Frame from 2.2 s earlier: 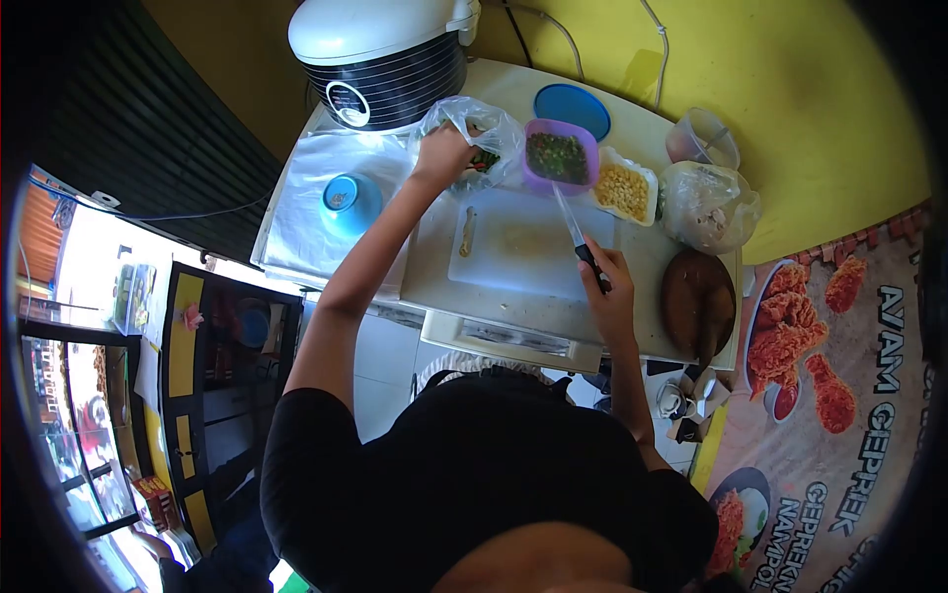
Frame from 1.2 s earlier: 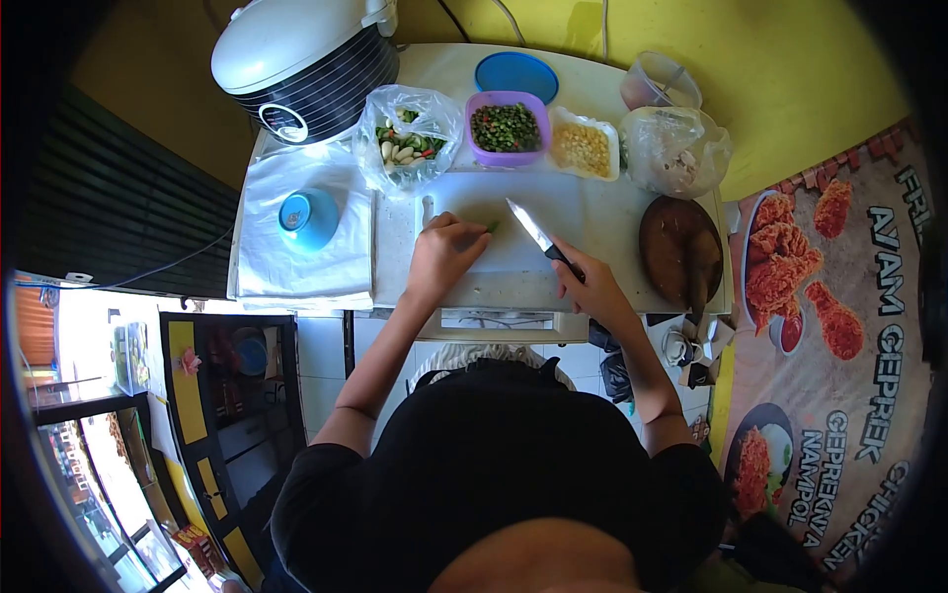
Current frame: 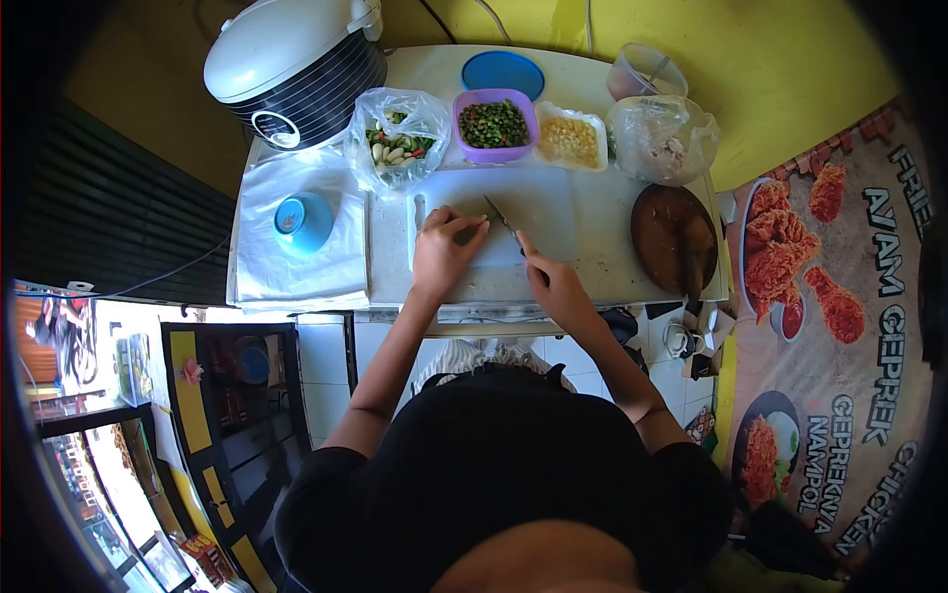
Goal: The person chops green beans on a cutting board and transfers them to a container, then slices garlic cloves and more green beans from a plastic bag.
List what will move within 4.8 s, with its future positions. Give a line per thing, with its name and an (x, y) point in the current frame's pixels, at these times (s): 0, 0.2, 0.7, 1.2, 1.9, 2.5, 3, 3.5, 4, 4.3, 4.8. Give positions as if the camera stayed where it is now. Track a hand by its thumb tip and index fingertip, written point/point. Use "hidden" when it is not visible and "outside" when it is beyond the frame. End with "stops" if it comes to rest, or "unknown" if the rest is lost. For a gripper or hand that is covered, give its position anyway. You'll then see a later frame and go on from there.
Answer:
black-handled kitchen knife: (515, 237) (523, 244) (516, 240) (510, 238) (511, 240) (510, 246) (510, 246) (499, 237) (527, 236) (517, 250) (546, 226)
left hand: (482, 227)/(480, 215) (481, 227)/(480, 218) (480, 226)/(477, 217) (480, 226)/(474, 219) (480, 226)/(473, 222) (477, 225)/(472, 218) (476, 227)/(470, 219) (474, 225)/(468, 220) (483, 221)/(477, 218) (442, 201)/(443, 193) (369, 145)/(371, 135)
right hand: (526, 265)/(519, 233) (536, 273)/(530, 241) (529, 270)/(520, 235) (521, 270)/(514, 235) (524, 274)/(515, 235) (524, 277)/(513, 240) (526, 276)/(516, 240) (515, 274)/(503, 237) (538, 267)/(533, 231) (526, 272)/(518, 237) (553, 240)/(548, 244)

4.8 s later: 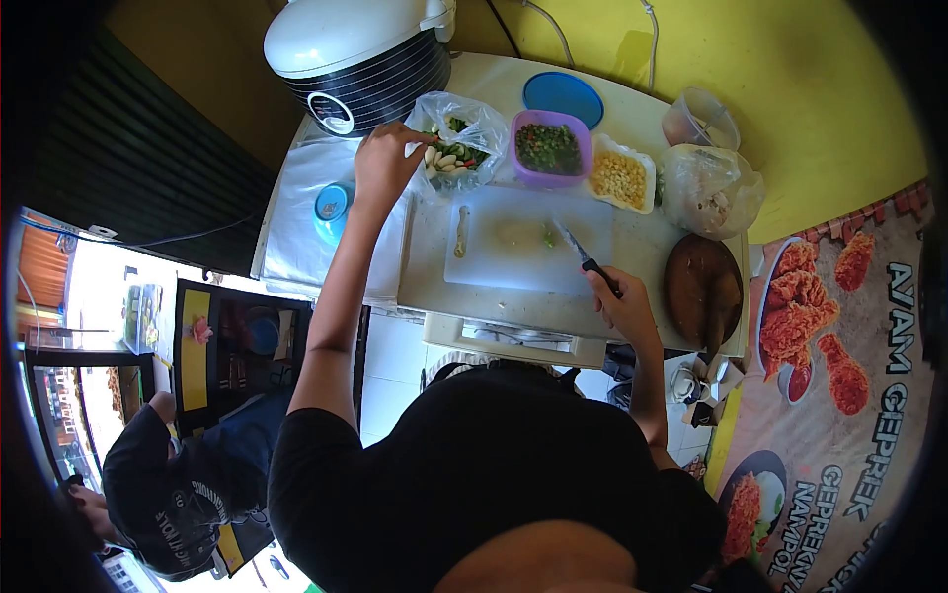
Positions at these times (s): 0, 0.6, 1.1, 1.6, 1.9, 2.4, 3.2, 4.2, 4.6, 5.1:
black-handled kitchen knife: (585, 259) (583, 248) (559, 273) (574, 275) (565, 279) stops
green bean: hidden hidden (430, 152) (520, 247) (534, 242) (535, 242) (533, 244) stops
left hand: (424, 146)/(427, 137) (421, 142)/(422, 139) (431, 160)/(426, 155) (518, 253)/(516, 246) (532, 251)/(524, 244) (528, 251)/(522, 244) stops
right hand: (591, 275)/(584, 277) (585, 262)/(578, 271) (568, 290)/(569, 293) (579, 290)/(582, 299) (568, 298)/(573, 306) (561, 298)/(574, 304) (566, 296)/(576, 304) (567, 300)/(575, 307) (566, 300)/(577, 302) (564, 296)/(573, 298)

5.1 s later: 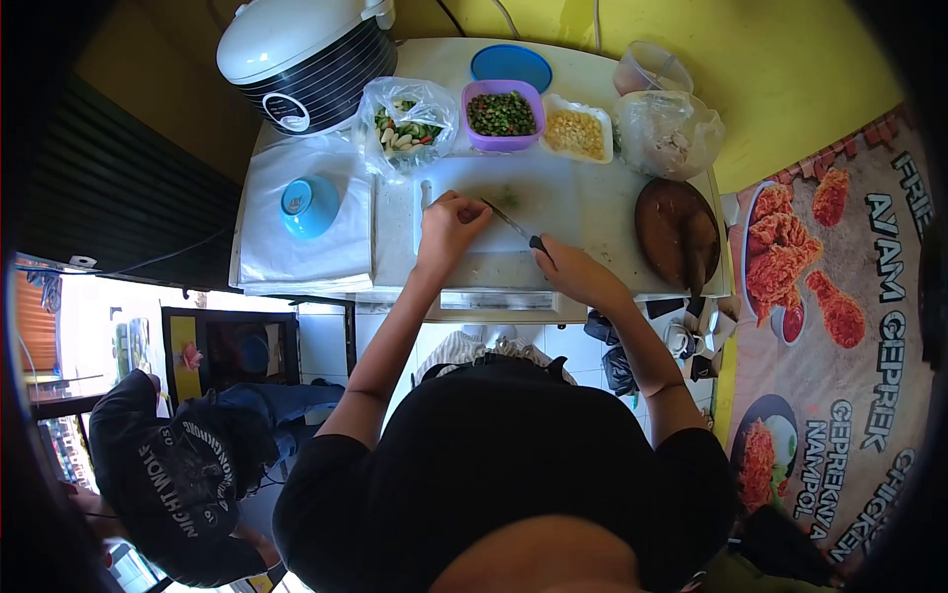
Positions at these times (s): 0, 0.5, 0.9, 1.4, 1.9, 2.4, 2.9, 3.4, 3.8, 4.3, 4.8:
black-handled kitchen knife: (527, 237) (566, 227) (578, 237) (565, 241) (545, 197) (391, 94) (412, 77) (431, 81) (474, 123) (505, 235) (532, 214)
clear plastic bag of garlic and green vegetables: (407, 127) (407, 127) (407, 127) (407, 127) (407, 127) (399, 125) (399, 133) (395, 143) stops
peeled garlic clove: hidden hidden hidden hidden hidden hidden hidden hidden hidden (369, 141) (488, 216)
left hand: (488, 214)/(482, 211) (502, 205)/(499, 192) (542, 284)/(541, 270) (494, 206)/(491, 191) (398, 163)/(386, 139) (423, 157)/(373, 108) (422, 167)/(368, 119) (400, 169)/(363, 135) (355, 150)/(348, 140) (367, 147)/(362, 142) (480, 214)/(478, 208)
right hand: (535, 252)/(545, 255) (571, 244)/(576, 260) (581, 255)/(584, 272) (568, 256)/(569, 271) (542, 206)/(538, 202) (408, 108)/(401, 109) (419, 82)/(419, 98) (434, 87)/(433, 106) (493, 134)/(485, 155) (525, 250)/(515, 235) (545, 234)/(533, 205)

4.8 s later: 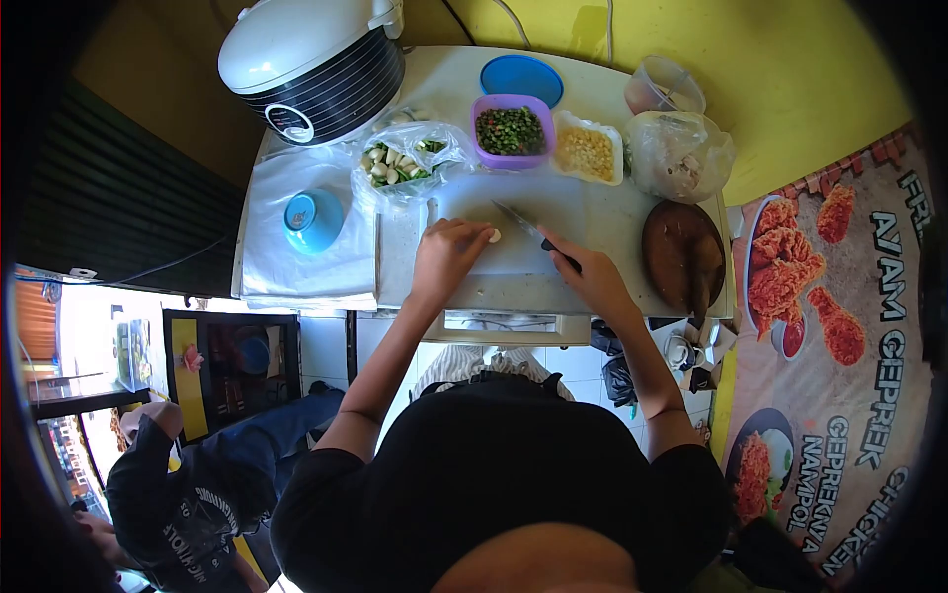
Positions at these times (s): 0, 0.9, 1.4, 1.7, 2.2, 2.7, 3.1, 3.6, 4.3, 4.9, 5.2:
black-handled kitchen knife: (539, 237) (565, 237) (561, 249) (558, 253) (553, 226) (561, 156) (588, 179) (590, 191) (567, 247) stops
small pile of chopped green bean pieces: (517, 216) (517, 216) (520, 215) (529, 215) (524, 192) (502, 123) hidden hidden hidden hidden hidden
peeled garlic clove: (495, 236) (491, 231) (492, 233) (492, 234) (492, 234) (492, 234) (492, 234) (492, 234) (492, 234) (517, 225) (519, 223)
left hand: (487, 236)/(485, 229) (492, 236)/(483, 219) (528, 230)/(525, 193) (529, 228)/(530, 210) (521, 192)/(525, 180) (495, 125)/(499, 109) (516, 228)/(523, 209) (518, 165)/(527, 152) (497, 207)/(506, 187) (516, 232)/(516, 217) (516, 232)/(514, 220)
right hand: (552, 258)/(541, 228) (572, 256)/(570, 225) (568, 270)/(565, 243) (564, 274)/(561, 246) (560, 248)/(555, 218) (569, 179)/(564, 153) (593, 200)/(590, 174) (595, 211)/(592, 185) (576, 264)/(568, 237) (573, 267)/(571, 233) (567, 269)/(565, 230)

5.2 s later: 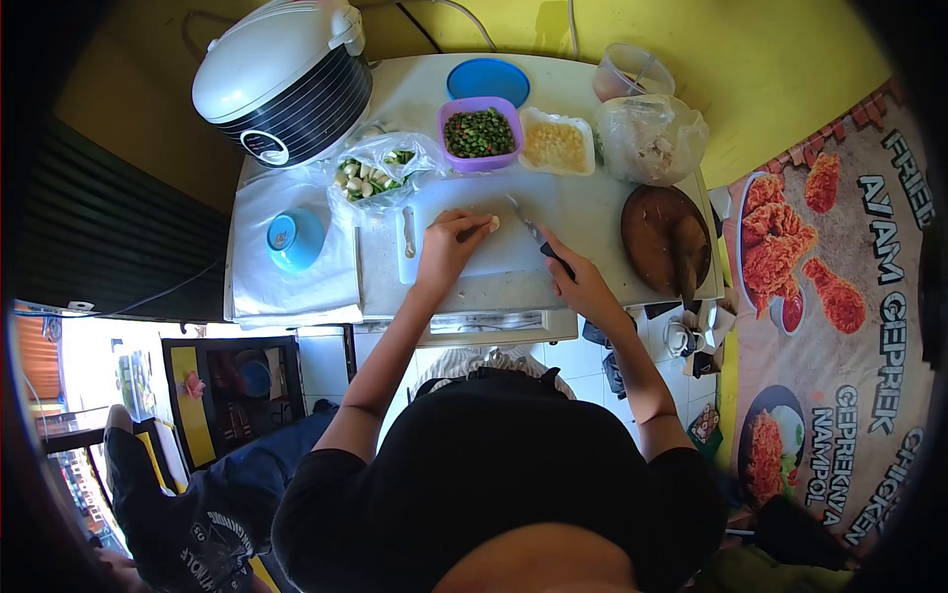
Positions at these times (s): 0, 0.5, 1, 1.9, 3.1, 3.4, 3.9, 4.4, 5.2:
black-handled kitchen knife: (541, 242) (527, 247) (529, 253) (513, 235) (513, 242) (513, 241) (513, 245) (521, 250) (506, 241)
right hand: (546, 264)/(541, 225) (536, 272)/(530, 232) (540, 276)/(530, 240) (527, 268)/(517, 228) (528, 278)/(518, 238) (525, 275)/(514, 233) (526, 282)/(516, 243) (531, 278)/(525, 239) (518, 271)/(509, 231)

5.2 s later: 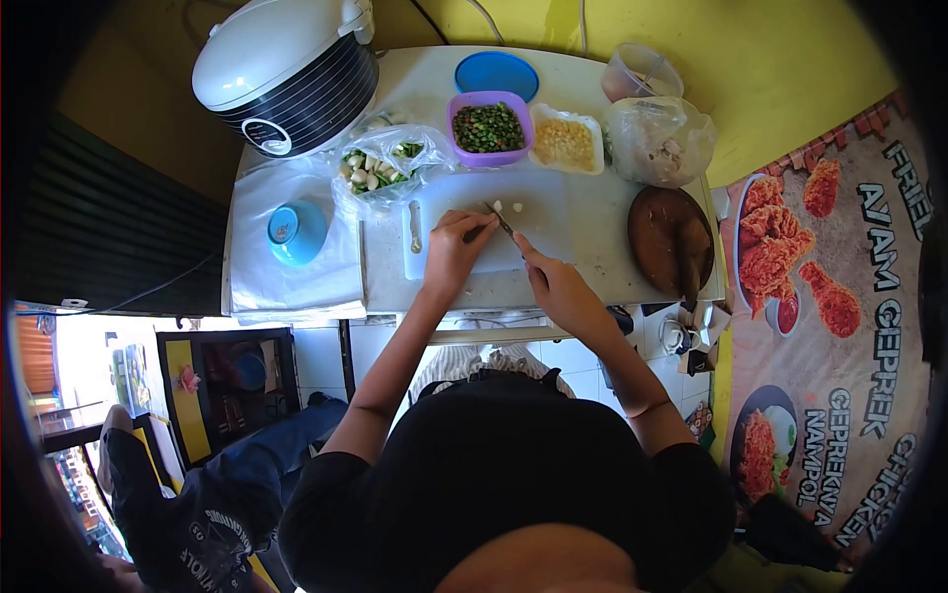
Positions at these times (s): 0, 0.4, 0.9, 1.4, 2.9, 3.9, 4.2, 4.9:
black-handled kitchen knife: (515, 239) (510, 237) (533, 253) (519, 244) (521, 255) (524, 264) (531, 267) (519, 261)
left hand: (491, 226)/(490, 218) (491, 226)/(489, 217) (491, 223)/(483, 197) (489, 225)/(478, 191) (481, 221)/(469, 192) (481, 223)/(467, 190) (485, 221)/(474, 186) (473, 218)/(473, 208)
right hand: (527, 269)/(518, 229) (520, 278)/(515, 234) (542, 280)/(536, 241) (529, 278)/(522, 237) (532, 287)/(524, 248) (535, 294)/(525, 254) (540, 292)/(530, 252) (527, 288)/(520, 247)

